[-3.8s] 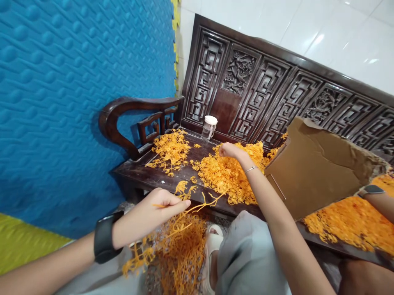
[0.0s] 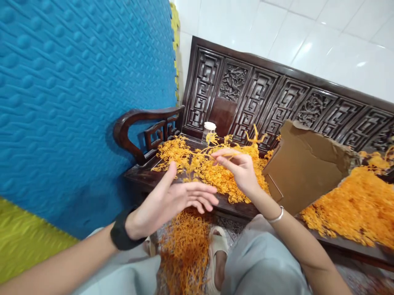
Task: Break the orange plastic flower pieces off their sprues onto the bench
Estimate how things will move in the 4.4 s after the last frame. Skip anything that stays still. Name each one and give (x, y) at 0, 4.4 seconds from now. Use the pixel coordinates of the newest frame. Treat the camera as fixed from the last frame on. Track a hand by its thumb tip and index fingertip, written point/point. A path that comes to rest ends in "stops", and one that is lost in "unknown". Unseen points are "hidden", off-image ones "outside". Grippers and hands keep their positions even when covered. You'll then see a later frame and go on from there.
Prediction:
orange plastic flower sprue: (206, 156) (161, 178)
left hand: (179, 160)/(215, 194) (176, 186)/(166, 203)
right hand: (217, 158)/(213, 157) (194, 174)/(187, 166)

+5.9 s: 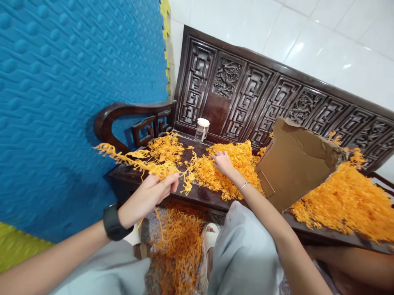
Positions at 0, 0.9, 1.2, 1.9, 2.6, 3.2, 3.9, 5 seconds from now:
orange plastic flower sprue: (155, 167) (161, 169) (166, 165) (148, 167) (155, 171) (160, 182) (120, 196) (142, 167)
left hand: (180, 173)/(173, 192) (183, 174)/(175, 192) (187, 169)/(181, 184) (173, 170)/(172, 187) (178, 175)/(180, 189) (175, 188)/(165, 210) (146, 201)/(140, 226) (168, 168)/(169, 186)
right hand: (213, 161)/(210, 161) (207, 152)/(212, 156) (207, 138)/(209, 144) (211, 163)/(210, 159) (192, 174)/(193, 178) (210, 188)/(216, 192) (227, 190)/(235, 195) (213, 162)/(213, 157)

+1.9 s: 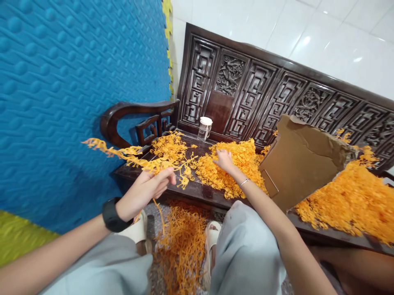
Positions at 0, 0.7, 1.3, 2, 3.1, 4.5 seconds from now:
orange plastic flower sprue: (151, 164) (158, 169) (162, 179) (125, 192) (146, 164) (167, 213)
left hand: (176, 167)/(174, 184) (181, 173)/(182, 187) (177, 185)/(168, 207) (150, 198)/(144, 221) (171, 165)/(172, 183) (174, 224)/(183, 221)
right hand: (213, 161)/(213, 157) (195, 171)/(195, 176) (212, 186)/(218, 190) (230, 188)/(237, 193) (216, 160)/(216, 156) (214, 214)/(216, 224)

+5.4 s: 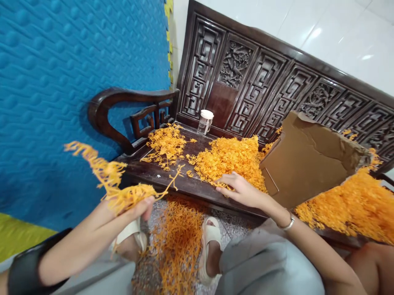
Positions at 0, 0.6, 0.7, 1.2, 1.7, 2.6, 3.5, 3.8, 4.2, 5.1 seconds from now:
orange plastic flower sprue: (126, 193) (141, 165) (146, 163) (156, 166) (157, 165) (159, 168) (174, 174) (187, 163) (165, 167) (156, 166)
left hand: (150, 205)/(146, 222) (186, 188)/(184, 187) (190, 187)/(187, 189) (195, 194)/(180, 203) (198, 193)/(182, 201) (199, 195)/(198, 195) (197, 198)/(196, 207) (192, 191)/(188, 203) (195, 191)/(173, 199) (167, 177)/(170, 194)
right hand: (218, 190)/(219, 192) (188, 199)/(194, 211) (186, 201)/(192, 209) (197, 195)/(195, 189) (202, 185)/(204, 188) (199, 202)/(208, 201) (199, 203)/(205, 211) (208, 189)/(214, 197) (203, 199)/(215, 204) (220, 156)/(224, 155)

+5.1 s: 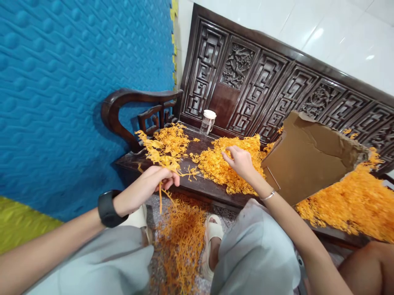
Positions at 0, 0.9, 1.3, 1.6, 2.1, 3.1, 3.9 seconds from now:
orange plastic flower sprue: (165, 161) (172, 172) (180, 173) (173, 186) (174, 181) (176, 172) (180, 171)
left hand: (175, 171)/(178, 187) (184, 186)/(174, 205) (196, 183)/(178, 210) (190, 193)/(172, 210) unknown
right hand: (223, 153)/(226, 152) (181, 189)/(183, 185) (191, 197)/(199, 192) (210, 186)/(220, 192) (228, 166)/(231, 170) (213, 157)/(213, 157) (202, 169)/(197, 170)

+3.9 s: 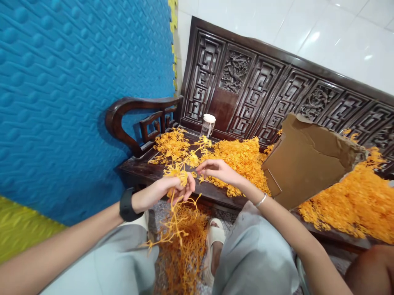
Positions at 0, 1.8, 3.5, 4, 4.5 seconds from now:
orange plastic flower sprue: (179, 175) (164, 187) hidden hidden (166, 176)
left hand: (188, 186)/(193, 192) (165, 193)/(159, 210) unknown
right hand: (202, 173)/(197, 173) (219, 187)/(220, 184) (233, 206)/(241, 211) (225, 167)/(227, 167) (212, 170)/(204, 160)

